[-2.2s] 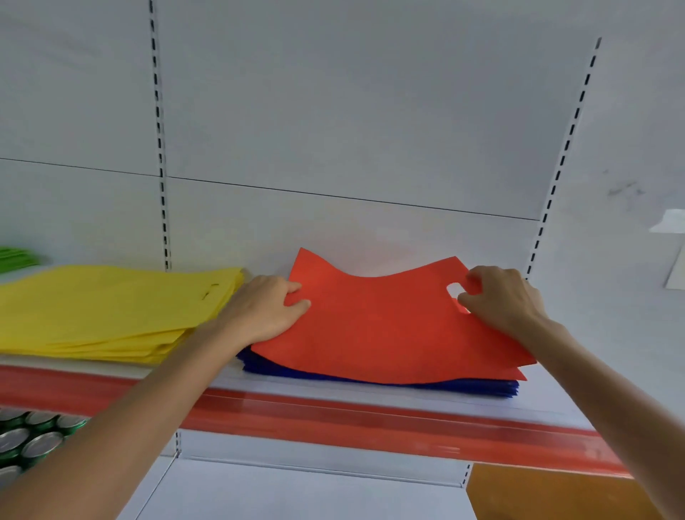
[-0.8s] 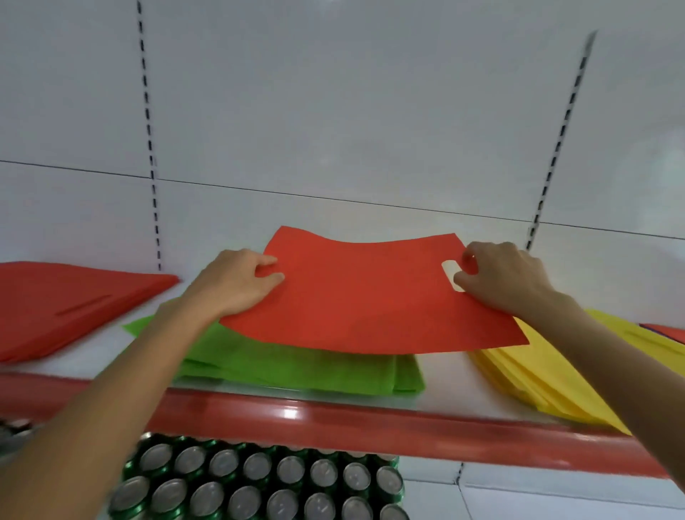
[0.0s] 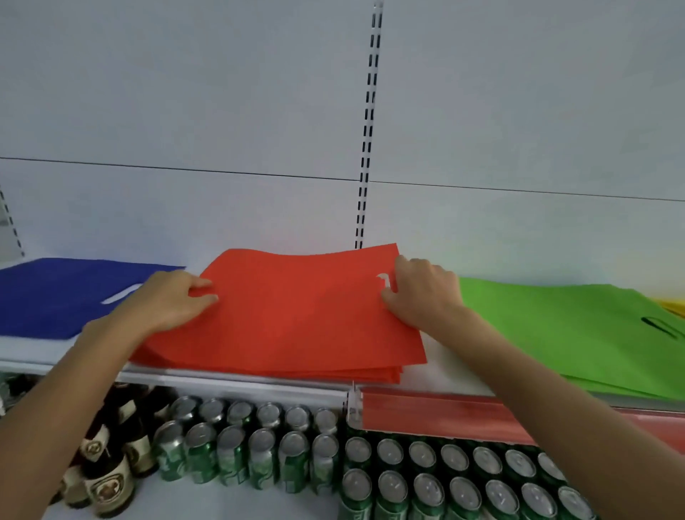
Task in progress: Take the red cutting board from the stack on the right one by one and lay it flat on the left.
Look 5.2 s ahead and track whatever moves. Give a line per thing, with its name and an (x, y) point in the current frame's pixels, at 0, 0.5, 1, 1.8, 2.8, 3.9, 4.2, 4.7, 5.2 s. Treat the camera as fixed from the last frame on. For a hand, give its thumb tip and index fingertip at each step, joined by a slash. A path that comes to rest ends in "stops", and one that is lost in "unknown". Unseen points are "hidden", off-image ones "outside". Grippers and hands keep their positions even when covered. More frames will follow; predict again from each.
red flat bag with handle slot: (294, 311) (292, 320) (287, 322) (264, 295) stops
red flat bag with handle slot: outside outside outside outside outside outside outside outside (672, 308)
left hand: (216, 293)/(214, 279) (202, 307)/(197, 288) (195, 305)/(198, 280) (552, 313)/(528, 284) outside outside outside outside outside
right hand: (385, 274)/(400, 268) (369, 300)/(383, 299) (370, 302)/(374, 303) outside outside outside outside outside outside

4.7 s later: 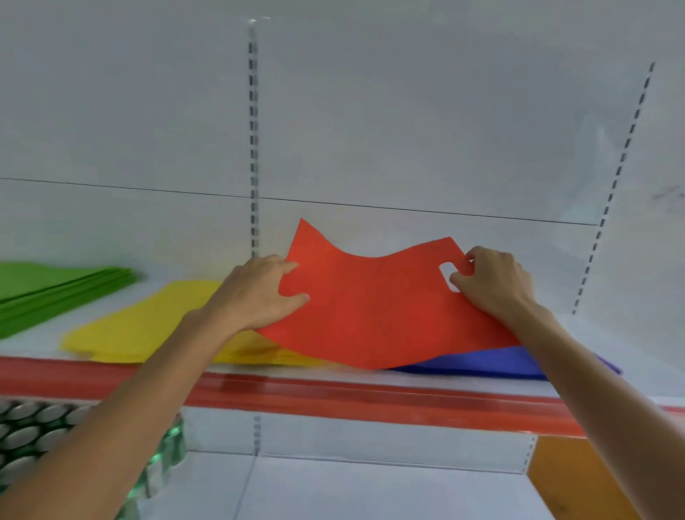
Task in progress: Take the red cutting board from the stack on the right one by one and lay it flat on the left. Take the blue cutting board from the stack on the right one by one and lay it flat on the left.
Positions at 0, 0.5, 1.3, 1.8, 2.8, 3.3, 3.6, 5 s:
red flat bag with handle slot: (375, 308) (191, 289) outside outside outside stops
left hand: (313, 289)/(302, 251) (48, 288)/(56, 255) outside outside outside outside outside (398, 328)/(390, 302)
right hand: (456, 270)/(466, 263) (243, 249)/(268, 240) outside outside outside outside (57, 278)/(92, 259) (534, 324)/(536, 313)

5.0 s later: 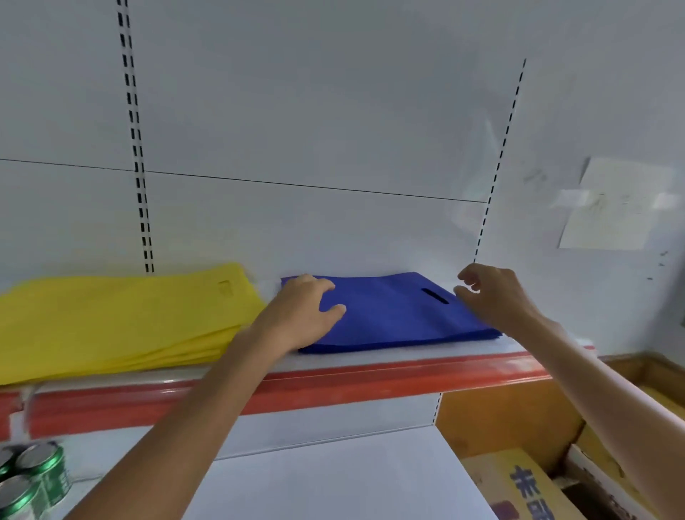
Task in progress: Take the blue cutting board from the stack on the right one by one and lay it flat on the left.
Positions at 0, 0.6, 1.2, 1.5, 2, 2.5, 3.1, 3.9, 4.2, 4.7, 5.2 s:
blue flat bag with handle slot: (385, 311) (385, 311) (374, 308) (375, 299) (378, 264) (262, 260) outside outside outside hidden hidden
left hand: (344, 303)/(332, 279) (343, 300)/(314, 280) (326, 301)/(321, 287) (326, 291)/(320, 269) (319, 236)/(313, 211) (146, 236)/(149, 208) outside outside unknown
right hand: (459, 286)/(459, 276) (443, 281)/(463, 299) (444, 276)/(453, 285) (446, 279)/(452, 275) (454, 266)/(455, 251) (359, 258)/(359, 238) (70, 231)/(100, 219) outside outside outside outside

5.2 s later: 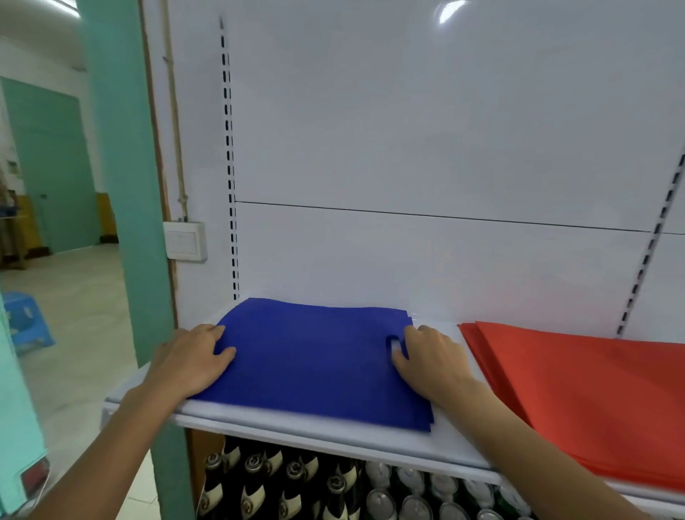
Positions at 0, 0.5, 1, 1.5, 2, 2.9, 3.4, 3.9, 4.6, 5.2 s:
blue flat bag with handle slot: (310, 359) (305, 365) (234, 324) stops
left hand: (235, 338)/(226, 318) (225, 346)/(220, 334) (392, 333)/(385, 316) outside outside outside outside outside outside outside
right hand: (399, 340)/(413, 354) (393, 336)/(406, 340) outside/(684, 353) outside outside outside outside outside outside outside

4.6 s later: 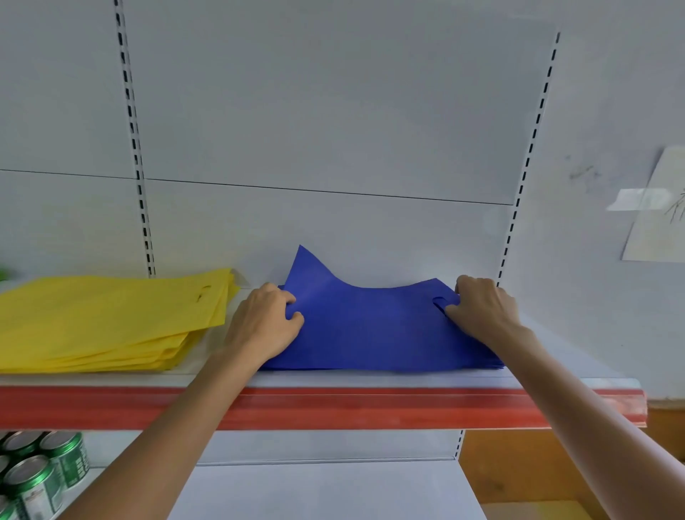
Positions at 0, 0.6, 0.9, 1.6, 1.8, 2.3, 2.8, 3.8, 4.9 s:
blue flat bag with handle slot: (369, 325) (348, 278) (196, 285) outside outside outside outside outside hidden
left hand: (299, 305)/(292, 288) (248, 240)/(246, 218) (44, 267)/(57, 239) outside outside outside outside outside outside
right hand: (458, 302)/(464, 300) (437, 262)/(437, 258) (271, 256)/(285, 252) outside outside outside outside outside outside

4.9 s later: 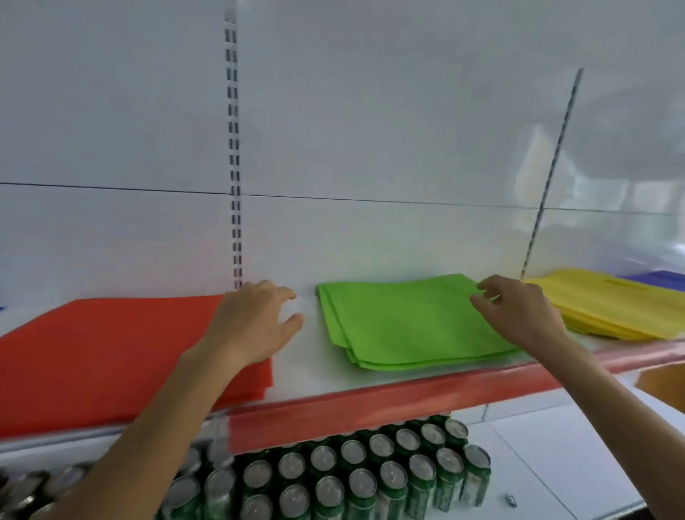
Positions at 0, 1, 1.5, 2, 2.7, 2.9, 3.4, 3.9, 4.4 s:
blue flat bag with handle slot: (658, 280) (658, 280) (658, 280) (658, 280) outside outside outside (656, 288) (534, 296)
left hand: (312, 308)/(300, 288) (640, 289)/(616, 273) outside outside/(662, 286) outside/(668, 289) outside/(674, 295) outside (656, 280)/(621, 263) (531, 302)/(497, 278)
right hand: (470, 293)/(477, 283) outside/(673, 267) outside outside outside outside outside outside (590, 261)/(580, 255)

